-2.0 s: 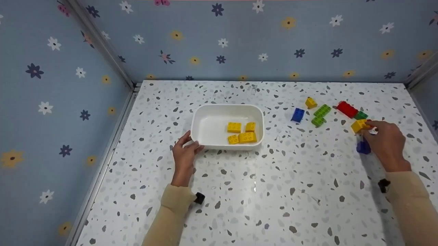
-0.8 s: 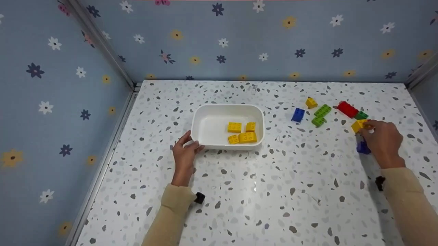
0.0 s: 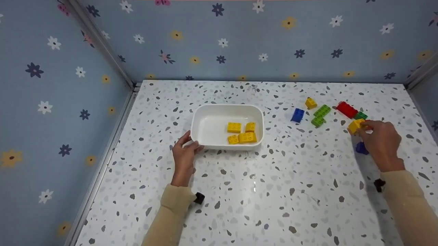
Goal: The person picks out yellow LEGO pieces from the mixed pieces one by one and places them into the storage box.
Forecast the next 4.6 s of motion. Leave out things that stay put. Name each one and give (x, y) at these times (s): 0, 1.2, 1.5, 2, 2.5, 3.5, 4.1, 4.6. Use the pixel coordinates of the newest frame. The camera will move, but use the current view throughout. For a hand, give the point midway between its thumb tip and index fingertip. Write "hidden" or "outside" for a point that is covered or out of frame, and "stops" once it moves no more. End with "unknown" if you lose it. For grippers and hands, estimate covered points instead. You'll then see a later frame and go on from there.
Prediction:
square yellow LEGO brick: (356, 126) (335, 123) (329, 124) (319, 124) (311, 123) (300, 124) (295, 124) (291, 124)
right hand: (356, 124) (333, 122) (327, 122) (317, 122) (307, 122) (296, 123) (292, 123) (288, 123)

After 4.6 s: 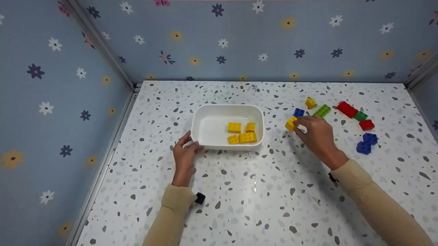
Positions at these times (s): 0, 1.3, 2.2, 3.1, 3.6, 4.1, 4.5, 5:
square yellow LEGO brick: (292, 124) (275, 122) (260, 122) (246, 123) (243, 123) (235, 124) (228, 128) (224, 131)
right hand: (288, 123) (272, 121) (256, 122) (242, 124) (239, 123) (231, 124) (224, 127) (220, 130)

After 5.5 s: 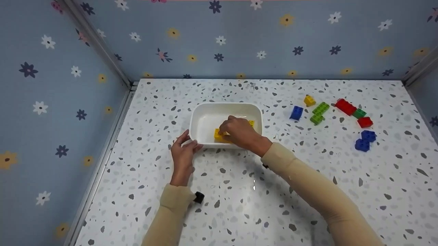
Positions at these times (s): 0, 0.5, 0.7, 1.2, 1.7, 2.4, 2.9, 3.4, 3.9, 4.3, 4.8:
right hand: (215, 132) (214, 133) (215, 133) (216, 134) (222, 131) (240, 122) (253, 117) (268, 114) (283, 111) (291, 109) (298, 106)

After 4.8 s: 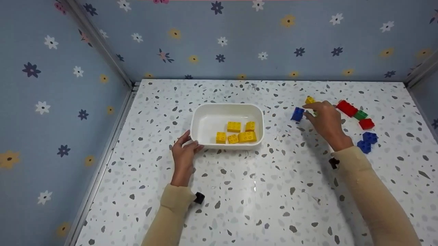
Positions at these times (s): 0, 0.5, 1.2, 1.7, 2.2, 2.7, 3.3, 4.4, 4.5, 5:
small curved yellow LEGO brick: (310, 101) (310, 101) (310, 101) (310, 102) (311, 102) (310, 102) (309, 104) (308, 101) (307, 101) (297, 99)
right hand: (299, 107) (304, 105) (308, 101) (306, 100) (308, 100) (308, 101) (306, 102) (303, 99) (302, 99) (292, 97)

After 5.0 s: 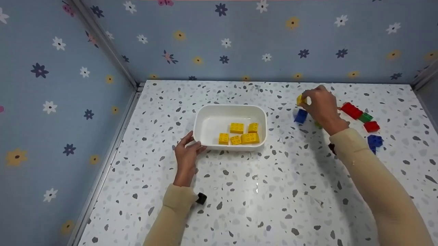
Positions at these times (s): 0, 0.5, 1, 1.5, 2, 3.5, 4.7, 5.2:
small curved yellow LEGO brick: (300, 100) (283, 103) (270, 107) (260, 110) (249, 116) (234, 120) (228, 121) (225, 122)
right hand: (295, 99) (278, 101) (265, 105) (254, 109) (244, 115) (229, 120) (222, 119) (219, 119)

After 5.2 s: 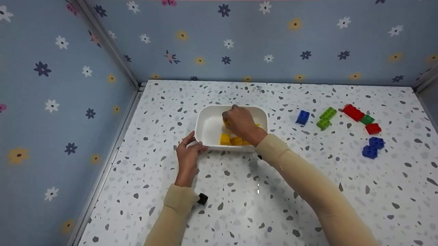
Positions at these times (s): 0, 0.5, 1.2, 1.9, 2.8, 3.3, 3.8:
right hand: (220, 120) (217, 122) (219, 123) (220, 123) (244, 115) (257, 116) (274, 120)

